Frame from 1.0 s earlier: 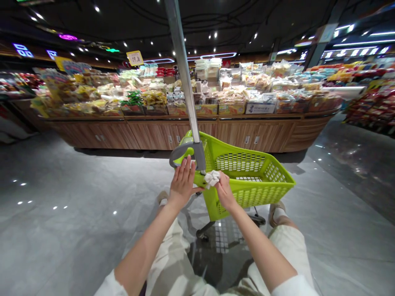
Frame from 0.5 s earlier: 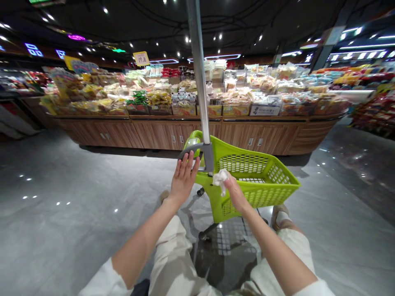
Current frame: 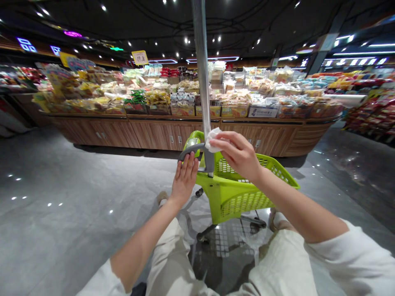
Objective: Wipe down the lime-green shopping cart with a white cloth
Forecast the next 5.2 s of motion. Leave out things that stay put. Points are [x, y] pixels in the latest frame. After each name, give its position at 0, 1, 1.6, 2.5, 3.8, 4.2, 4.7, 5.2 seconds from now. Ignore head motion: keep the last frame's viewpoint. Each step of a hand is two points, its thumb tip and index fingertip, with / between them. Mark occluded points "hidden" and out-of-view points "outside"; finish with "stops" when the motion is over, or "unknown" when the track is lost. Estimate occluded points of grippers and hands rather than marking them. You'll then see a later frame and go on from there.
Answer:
white cloth: [213, 139] [212, 138] [214, 162] [211, 144] [212, 140] [213, 145] [214, 138] [213, 143]
right hand: [220, 148]/[210, 140] [220, 155]/[203, 157] [220, 169]/[205, 171] [218, 158]/[201, 159] [218, 156]/[203, 155] [218, 160]/[204, 158] [219, 151]/[204, 150] [220, 157]/[203, 157]

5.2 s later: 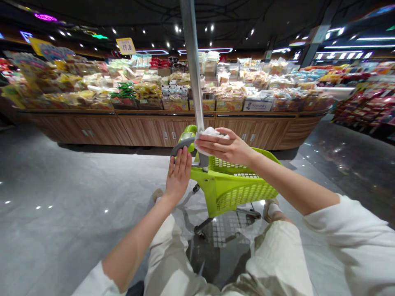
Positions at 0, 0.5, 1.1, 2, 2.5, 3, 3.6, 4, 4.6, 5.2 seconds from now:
white cloth: [207, 137] [208, 141] [209, 162] [208, 161] [208, 158] [217, 165] [247, 176] [237, 173] [256, 179] [265, 181]
lime-green shopping cart: [228, 176] [229, 177] [230, 176] [230, 176] [229, 175] [231, 176] [238, 172] [238, 172] [237, 171] [233, 171]
left hand: [186, 169]/[191, 153] [185, 169]/[190, 154] [186, 169]/[191, 153] [188, 168]/[191, 153] [187, 168]/[191, 152] [187, 167]/[191, 152] [224, 186]/[227, 168] [225, 186]/[226, 169] [226, 189]/[228, 170] [222, 188]/[222, 169]
right hand: [214, 152]/[196, 154] [215, 156]/[199, 158] [214, 170]/[200, 170] [211, 168]/[198, 168] [212, 168]/[197, 168] [223, 176]/[209, 176] [247, 188]/[241, 175] [232, 184]/[224, 172] [253, 187]/[247, 174] [263, 189]/[257, 176]

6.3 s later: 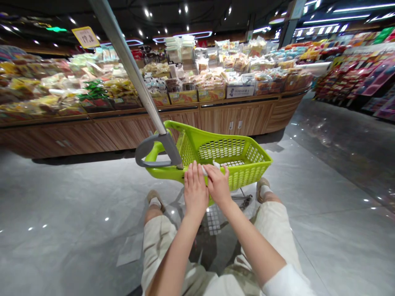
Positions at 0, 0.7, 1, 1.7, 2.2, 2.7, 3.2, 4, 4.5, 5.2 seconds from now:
white cloth: [212, 167] [218, 169] [216, 170] [212, 169] [239, 170] [235, 170] [214, 169] [214, 171] [245, 169] [238, 170]
right hand: [211, 176]/[201, 167] [220, 179]/[210, 167] [219, 180]/[209, 169] [207, 182]/[196, 170] [237, 178]/[230, 166] [237, 180]/[228, 167] [209, 182]/[199, 169] [214, 183]/[205, 170] [246, 179]/[237, 167] [240, 181]/[230, 167]

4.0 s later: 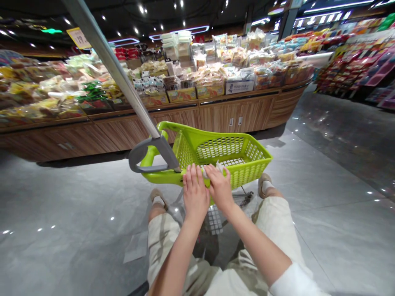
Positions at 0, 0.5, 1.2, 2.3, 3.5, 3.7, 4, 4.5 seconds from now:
white cloth: [214, 169] [246, 166] [238, 167] [215, 169] [247, 165] [239, 166] [214, 168] [229, 167]
right hand: [214, 180]/[204, 168] [246, 176]/[237, 163] [240, 178]/[230, 164] [213, 182]/[201, 167] [247, 177]/[238, 163] [236, 178]/[227, 164] [213, 182]/[200, 168] [227, 179]/[218, 164]

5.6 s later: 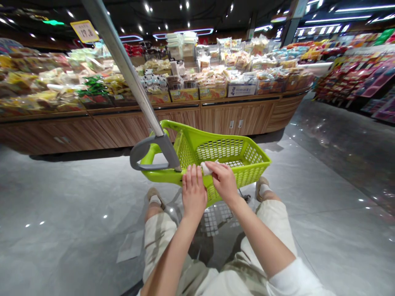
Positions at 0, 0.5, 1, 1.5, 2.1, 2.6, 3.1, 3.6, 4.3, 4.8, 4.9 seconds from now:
white cloth: [207, 168] [206, 166] [244, 167] [222, 168] [211, 169] [246, 167] [219, 169] [211, 169] [234, 168] [231, 168] [244, 167]
right hand: [214, 174]/[202, 164] [208, 179]/[200, 166] [244, 178]/[236, 164] [228, 180]/[217, 166] [212, 185]/[202, 167] [246, 179]/[238, 164] [225, 185]/[214, 167] [211, 184]/[200, 167] [234, 179]/[226, 164] [234, 179]/[225, 165] [244, 178]/[236, 164]

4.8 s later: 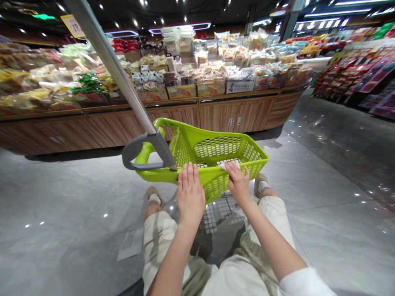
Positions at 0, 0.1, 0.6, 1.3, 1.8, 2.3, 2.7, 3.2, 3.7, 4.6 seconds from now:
white cloth: [229, 165] [243, 165] [207, 167] [209, 166] [245, 164] [208, 166] [239, 164] [214, 167] [222, 165] [208, 168]
right hand: [233, 177]/[224, 163] [242, 175]/[234, 162] [208, 182]/[196, 166] [209, 180]/[200, 165] [244, 173]/[237, 161] [209, 178]/[198, 166] [237, 172]/[231, 161] [219, 179]/[208, 165] [222, 176]/[213, 163] [208, 182]/[199, 166]

